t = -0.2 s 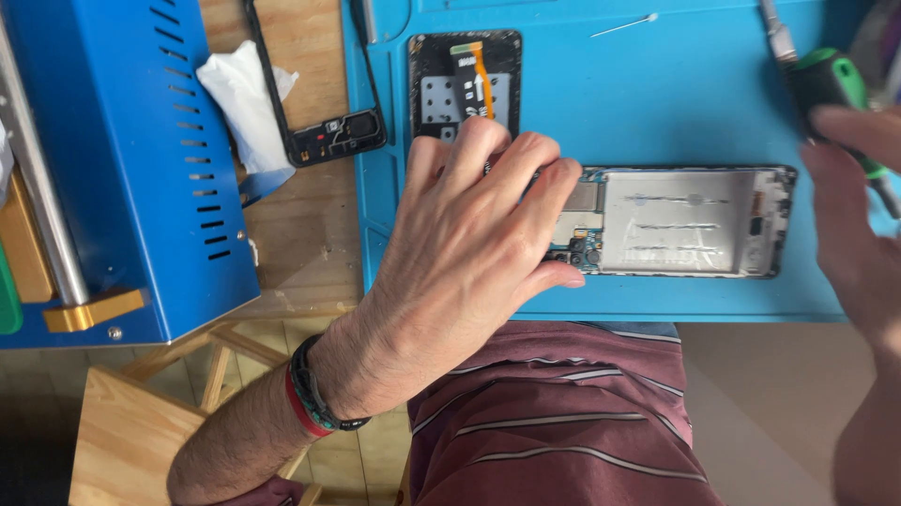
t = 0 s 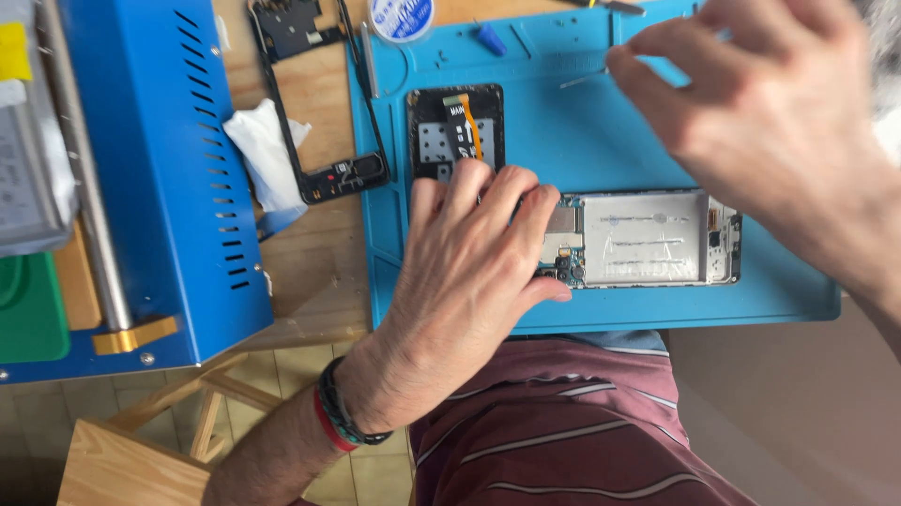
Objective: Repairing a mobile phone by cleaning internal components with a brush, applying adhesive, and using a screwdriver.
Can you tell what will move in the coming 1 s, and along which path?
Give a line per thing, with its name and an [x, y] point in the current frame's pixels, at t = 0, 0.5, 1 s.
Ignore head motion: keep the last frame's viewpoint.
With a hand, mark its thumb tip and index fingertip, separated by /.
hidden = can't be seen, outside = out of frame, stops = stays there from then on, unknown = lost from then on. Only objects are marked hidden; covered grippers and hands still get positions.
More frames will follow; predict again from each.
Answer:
thin silver metal pin tool: [587, 79] [687, 50] hidden
left hand: [568, 306]/[541, 208] [568, 309]/[540, 215] [563, 304]/[520, 223]
right hand: [627, 22]/[639, 70] [698, 35]/[685, 59] [763, 50]/[767, 66]

